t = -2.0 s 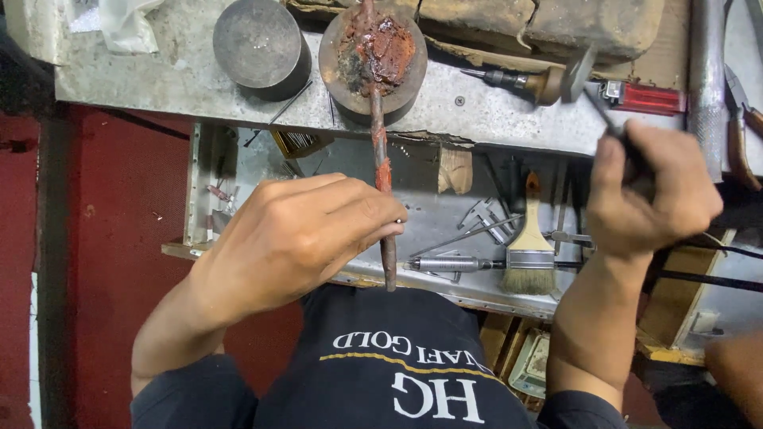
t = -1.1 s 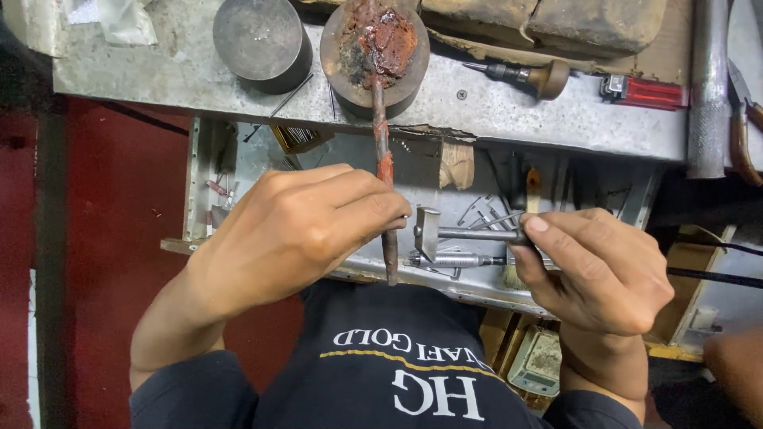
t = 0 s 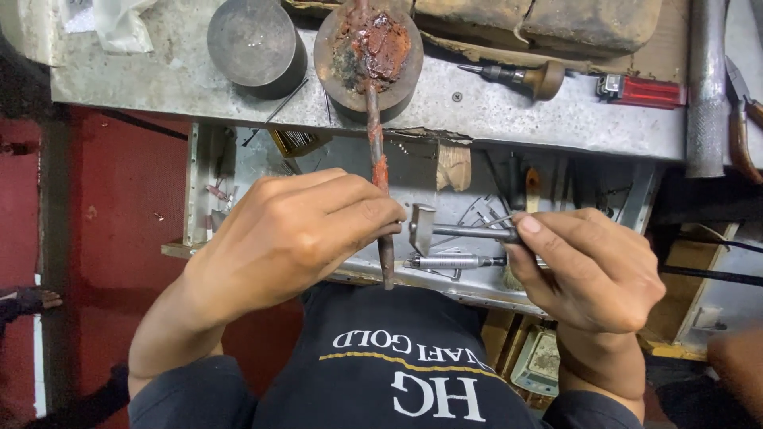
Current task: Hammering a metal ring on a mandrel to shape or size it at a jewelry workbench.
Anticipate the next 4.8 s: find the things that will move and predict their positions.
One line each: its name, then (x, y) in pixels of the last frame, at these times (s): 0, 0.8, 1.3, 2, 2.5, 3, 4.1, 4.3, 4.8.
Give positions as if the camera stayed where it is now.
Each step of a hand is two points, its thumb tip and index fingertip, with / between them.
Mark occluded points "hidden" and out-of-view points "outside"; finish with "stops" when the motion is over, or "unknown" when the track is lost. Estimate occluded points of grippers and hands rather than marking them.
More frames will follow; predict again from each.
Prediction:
small steel hammer: (483, 232) (550, 198) (557, 177) (571, 66) (534, 64) (532, 65) (536, 55) (550, 61) (548, 65)
short steel punch: (398, 223) (359, 200) (346, 222) (213, 112) (212, 125) (215, 126) (249, 115) (255, 113) (247, 111)
left hand: (391, 213)/(389, 214) (359, 211)/(368, 199) (351, 235)/(355, 217) (223, 121)/(223, 102) (224, 132)/(208, 108) (220, 127)/(202, 111) (255, 112)/(244, 113) (276, 119)/(272, 124) (260, 125)/(261, 105)
right hand: (510, 237)/(526, 226) (563, 212)/(583, 200) (581, 188)/(605, 182) (599, 91)/(619, 77) (586, 83)/(600, 73) (583, 83)/(601, 74) (587, 80)/(599, 70) (590, 82)/(604, 75) (590, 84)/(608, 73)

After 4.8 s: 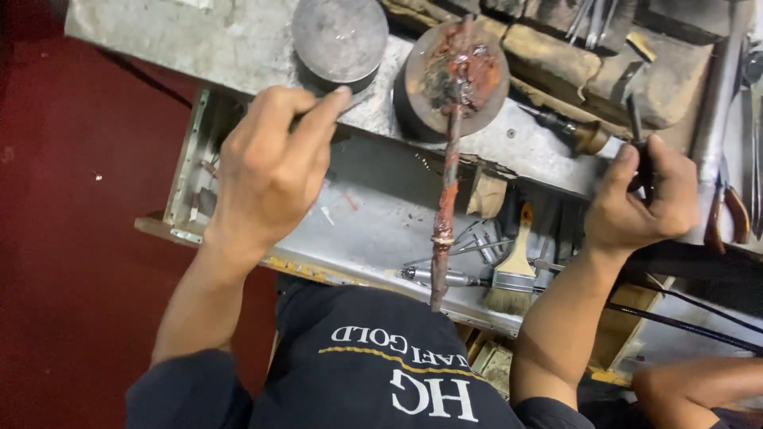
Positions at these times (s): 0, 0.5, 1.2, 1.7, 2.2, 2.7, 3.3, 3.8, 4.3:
small steel hammer: (638, 129) (660, 137) (692, 163) (677, 150) (720, 185) stops
thin steel punch: (354, 104) (311, 128) (356, 99) (347, 96) stops
pin vise with wooden knob handle: (575, 131) (575, 131) (575, 131) (575, 131) (581, 142) (506, 228) (490, 198) (496, 196) (546, 130)
small steel tool bit: (526, 108) (526, 108) (526, 108) (526, 108) (547, 114) (512, 138) (456, 176) (452, 182) (420, 189)
left hand: (328, 115)/(341, 96) (321, 138)/(327, 115) (336, 100)/(329, 103) (332, 315)/(345, 345) (388, 391)/(393, 383) (497, 247)/(540, 208) (491, 219)/(473, 70) (451, 187)/(465, 172) (428, 202)/(390, 177)
right hand: (636, 145)/(650, 139) (656, 154)/(669, 156) (682, 191)/(697, 189) (672, 175)/(676, 164) (572, 152)/(601, 124) (511, 260)/(498, 198) (468, 223)/(503, 183) (473, 216)/(503, 177) (542, 142)/(579, 123)

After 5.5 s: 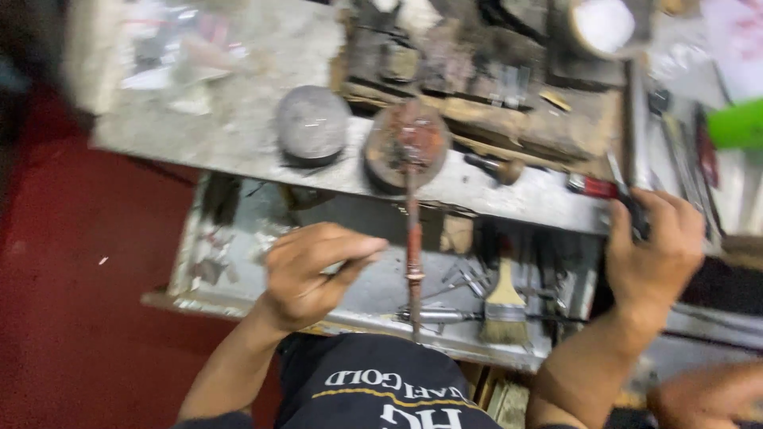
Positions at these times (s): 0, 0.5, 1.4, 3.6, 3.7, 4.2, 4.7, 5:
small steel hammer: (626, 197) (631, 193) (683, 242) (585, 297) (589, 298) (532, 305) (493, 332) (507, 339)
left hand: (368, 261)/(372, 251) (344, 275)/(347, 241) (382, 264)/(395, 251) (400, 268)/(398, 266) (398, 266)/(397, 267) (393, 262)/(399, 267) stops
right hand: (619, 201)/(638, 195) (621, 211)/(642, 202) (689, 259)/(705, 228) (658, 311)/(674, 340) (657, 319)/(671, 341) (585, 324)/(597, 296) (549, 361)/(550, 307) (557, 371)/(571, 323)

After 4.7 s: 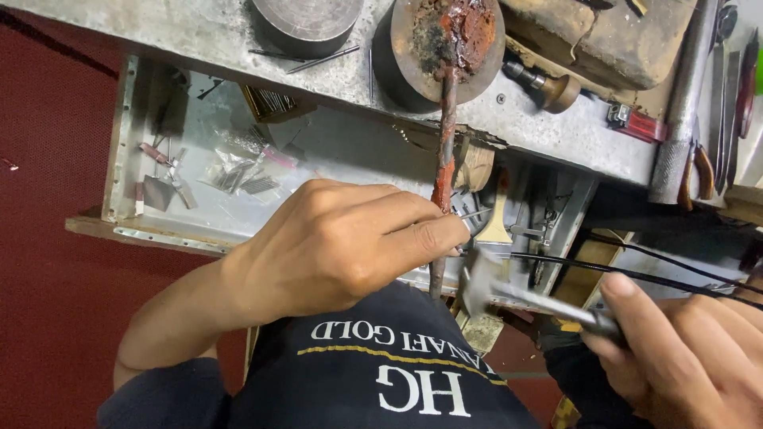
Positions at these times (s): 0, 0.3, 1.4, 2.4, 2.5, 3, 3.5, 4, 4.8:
small steel hammer: (554, 309) (559, 312) (533, 284) (649, 305) (653, 304) (694, 263) (691, 266) (685, 267) (686, 292)
small steel tool bit: (459, 250) (460, 252) hidden (435, 228) (435, 227) (432, 228) (429, 228) (435, 224) (432, 215)
left hand: (438, 211)/(446, 229) (440, 211)/(449, 230) (444, 221)/(453, 231) (445, 239)/(448, 224) (444, 239)/(446, 223) (419, 246)/(433, 241) (442, 238)/(448, 218) (447, 231)/(453, 215) (424, 218)/(433, 205)
right hand: (597, 334)/(612, 276) (598, 341)/(622, 292) (579, 327)/(594, 277) (692, 324)/(682, 294) (691, 324)/(680, 293) (700, 292)/(694, 278) (701, 296)/(693, 277) (695, 298)/(686, 278) (718, 317)/(682, 274)

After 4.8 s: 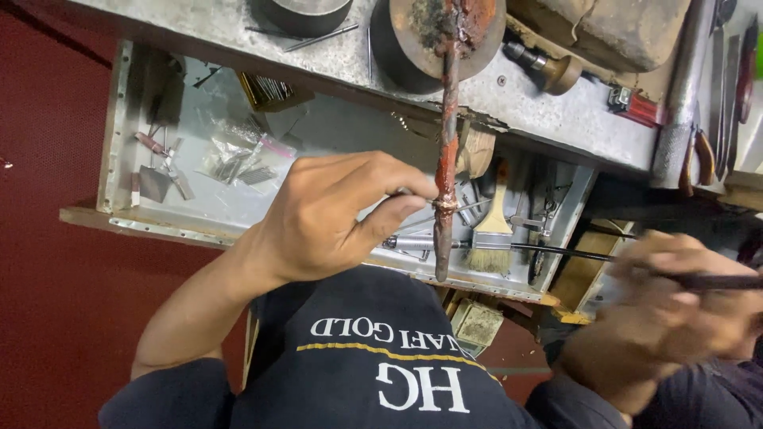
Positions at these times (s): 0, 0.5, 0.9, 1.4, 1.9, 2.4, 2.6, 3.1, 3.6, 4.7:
small steel hammer: (680, 279) (519, 244) (520, 242) (528, 246) (543, 253) (520, 274) (523, 275) (525, 275) (572, 267) (610, 235)
small steel tool bit: (427, 201) (414, 215) (407, 214) (407, 212) (405, 211) (405, 211) (403, 212) (401, 211) hidden (458, 209)
left hand: (419, 204)/(428, 192) (416, 224)/(421, 205) (414, 223)/(421, 204) (414, 220)/(422, 203) (410, 221)/(418, 204) (410, 221)/(418, 203) (409, 221)/(418, 203) (407, 221)/(417, 203) (409, 241)/(417, 222) (469, 211)/(464, 202)
right hand: (711, 302)/(676, 262) (469, 208)/(464, 201) (459, 210)/(458, 202) (458, 213)/(454, 205) (459, 216)/(465, 205) (461, 210)/(461, 202) (461, 208)/(460, 202) (458, 213)/(463, 202) (497, 215)/(489, 207) (550, 207)/(547, 196)

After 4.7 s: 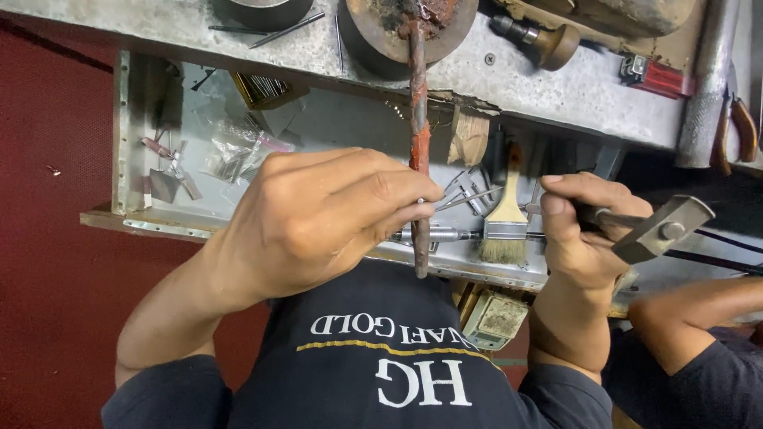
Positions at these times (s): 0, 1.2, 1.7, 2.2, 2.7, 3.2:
small steel tool bit: (421, 201) hidden (423, 189) (424, 192) (425, 195) (403, 166)
left hand: (434, 202)/(426, 194) (412, 206)/(420, 222) (434, 197)/(428, 189) (426, 185)/(414, 219) (418, 198)/(421, 186) (408, 172)/(417, 165)
right hand: (552, 193)/(550, 181) (559, 191)/(556, 180) (562, 190)/(565, 179) (559, 189)/(563, 181) (565, 188)/(569, 178) (565, 187)/(570, 177)

